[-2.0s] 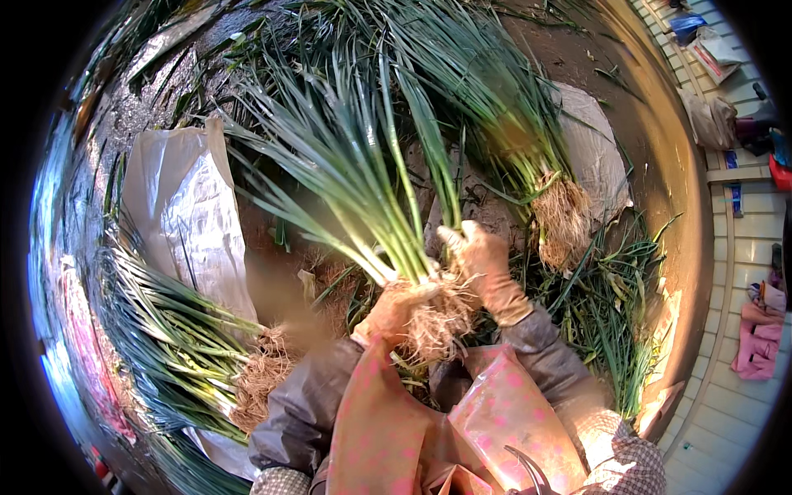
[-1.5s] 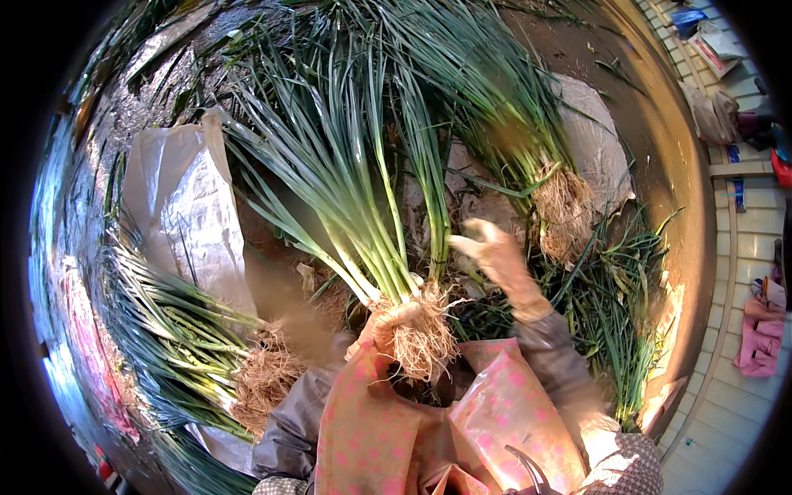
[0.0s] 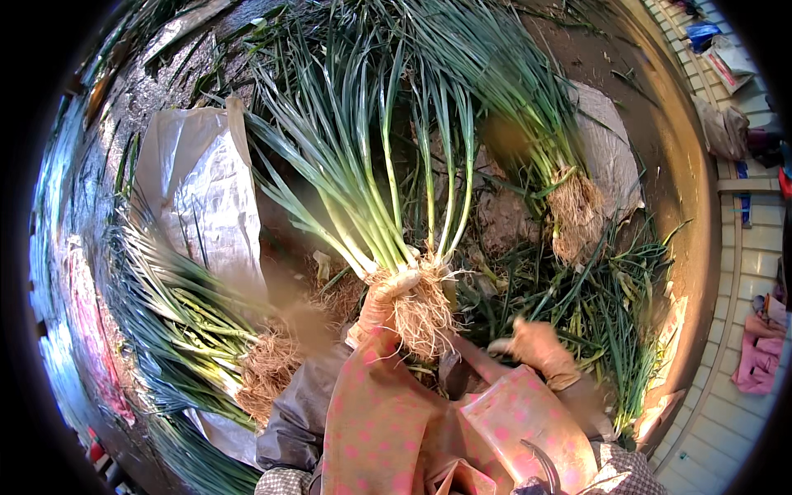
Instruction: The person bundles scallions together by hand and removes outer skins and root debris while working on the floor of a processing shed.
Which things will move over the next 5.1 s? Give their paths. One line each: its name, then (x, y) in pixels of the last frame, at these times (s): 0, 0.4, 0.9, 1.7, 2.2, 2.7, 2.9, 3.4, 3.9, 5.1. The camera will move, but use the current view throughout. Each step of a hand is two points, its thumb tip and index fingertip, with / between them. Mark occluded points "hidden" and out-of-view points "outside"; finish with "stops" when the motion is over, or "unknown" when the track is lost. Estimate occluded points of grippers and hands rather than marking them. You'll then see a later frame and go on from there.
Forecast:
bunch of scallions with roots: (369, 192) (369, 185) (370, 201) (357, 217) (363, 240) (379, 223) (340, 191) (342, 208) (170, 232) (254, 439)
left hand: (413, 277)/(420, 252) (407, 263)/(411, 253) (418, 293)/(425, 276) (417, 311)/(424, 285) (429, 366)/(449, 342) (405, 246)/(413, 222) (359, 190)/(359, 174) (403, 224)/(419, 216) (237, 272)/(232, 253) outside
right hand: (495, 346)/(502, 324) (433, 366)/(411, 365) (451, 243)/(424, 249) (484, 231)/(468, 239) (395, 292)/(364, 301) (406, 294)/(400, 318) (469, 311)/(448, 314) (480, 239)/(454, 220) (452, 316)/(433, 280) (325, 123)/(332, 143)

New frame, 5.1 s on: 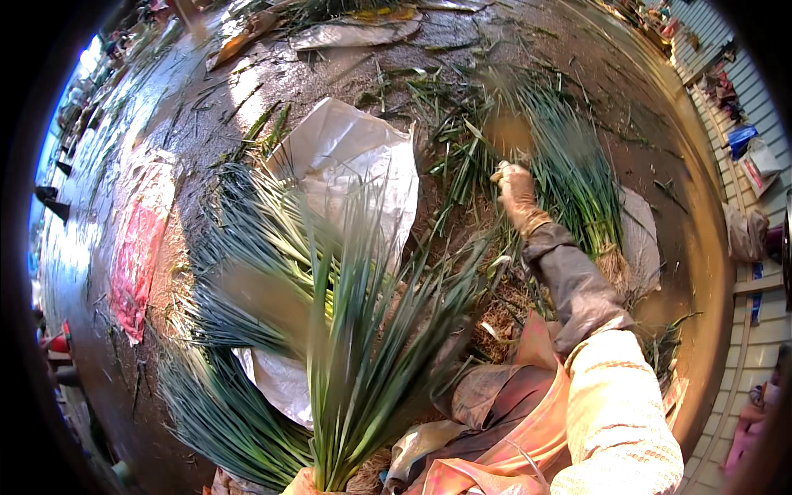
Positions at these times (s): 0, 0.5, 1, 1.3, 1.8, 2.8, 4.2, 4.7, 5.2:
bunch of scallions with roots: (359, 359) (380, 359) (379, 370) (381, 378) (366, 400) (260, 276) hidden hidden hidden
left hand: (349, 490)/(346, 487) outside/(334, 485) outside/(331, 484) outside/(311, 478) (272, 494)/(274, 470) (309, 308)/(316, 306) (322, 338)/(314, 327) (350, 330)/(351, 323) (340, 268)/(351, 261)
right hand: (498, 166)/(492, 178) (498, 206)/(493, 164) (502, 180)/(501, 180) (409, 238)/(412, 207) (479, 227)/(478, 234) (593, 223)/(592, 223) (373, 322)/(379, 319) (570, 275)/(575, 259) (383, 306)/(377, 293)

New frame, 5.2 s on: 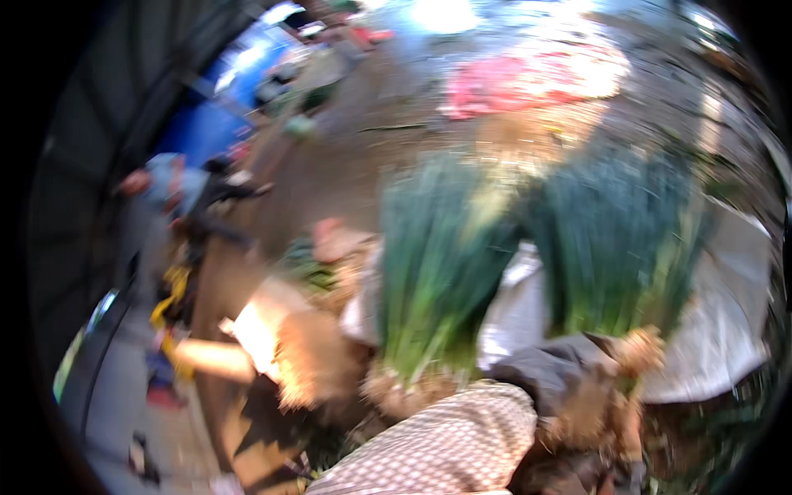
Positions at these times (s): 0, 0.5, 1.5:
left hand: (684, 346)/(692, 355) (662, 398)/(664, 390) (674, 315)/(682, 298)
right hand: (652, 397)/(661, 385) (663, 394)/(661, 388) (634, 387)/(661, 388)

